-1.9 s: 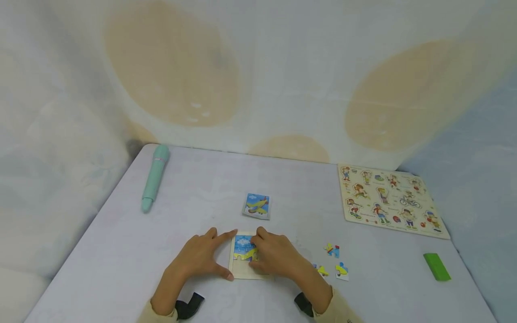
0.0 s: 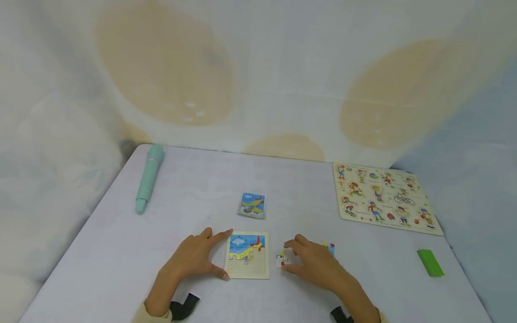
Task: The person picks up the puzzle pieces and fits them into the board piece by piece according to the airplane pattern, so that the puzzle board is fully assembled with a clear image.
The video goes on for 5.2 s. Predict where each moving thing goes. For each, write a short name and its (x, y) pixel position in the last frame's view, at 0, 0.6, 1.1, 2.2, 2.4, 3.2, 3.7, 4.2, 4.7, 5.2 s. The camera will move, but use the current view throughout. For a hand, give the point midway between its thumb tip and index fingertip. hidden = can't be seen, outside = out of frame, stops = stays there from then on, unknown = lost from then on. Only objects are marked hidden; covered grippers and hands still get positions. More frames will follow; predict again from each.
blue puzzle piece with red and yellow: (330, 247) (330, 247) (328, 248) (329, 249) (327, 248) (303, 250) (282, 252) (259, 250) stops
right hand: (285, 259) (320, 255) (332, 249) (331, 252) (331, 251) (307, 253) (285, 255) (265, 254) (262, 254) (257, 264)

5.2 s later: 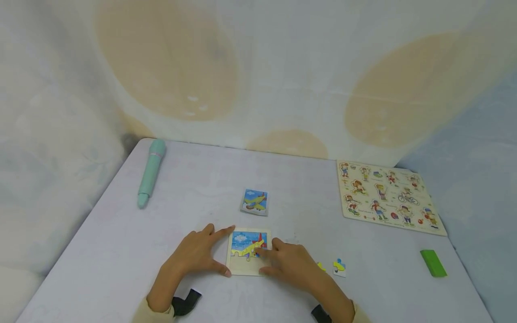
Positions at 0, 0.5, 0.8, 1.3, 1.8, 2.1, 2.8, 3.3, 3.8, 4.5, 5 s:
white puzzle piece with red airplane nose: (285, 259) (285, 259) (285, 259) (285, 258) (285, 258) (283, 260) (274, 261) (253, 261) (239, 262) (236, 263) (236, 264)
right hand: (259, 262) (260, 264) (277, 261) (284, 260) (283, 262) (283, 262) (274, 262) (253, 261) (239, 262) (237, 263) (237, 282)

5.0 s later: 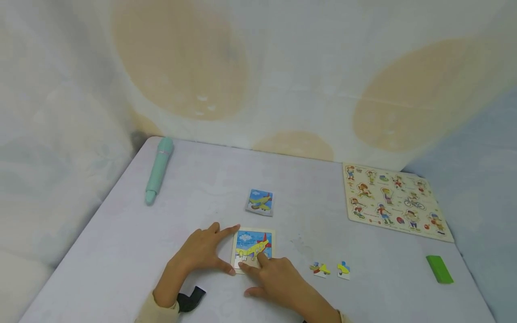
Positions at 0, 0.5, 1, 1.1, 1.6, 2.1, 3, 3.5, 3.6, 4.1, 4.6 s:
yellow, red and white puzzle piece: (321, 268) (321, 268) (321, 268) (319, 267) (320, 269) (320, 270) (313, 269) (298, 267) (294, 267) (276, 265) (258, 262)
right hand: (242, 281) (265, 272) (307, 270) (312, 270) (323, 273) (324, 274) (317, 273) (303, 271) (300, 270) (281, 267) (265, 263)

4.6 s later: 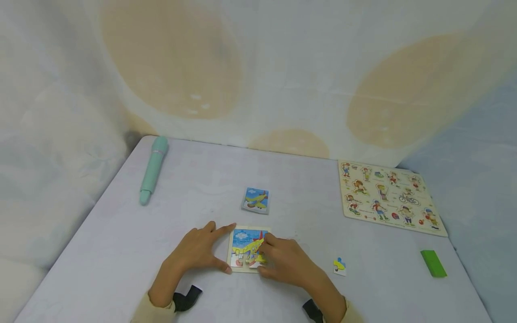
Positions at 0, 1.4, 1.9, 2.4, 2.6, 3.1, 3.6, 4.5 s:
puzzle piece with yellow wingtip and blue tab: (340, 266) (340, 266) (340, 266) (340, 266) (340, 265) (340, 265) (339, 266) (295, 267)
right hand: (261, 261) (254, 281) (278, 272) (330, 269) (336, 266) (340, 265) (337, 269) (294, 269)

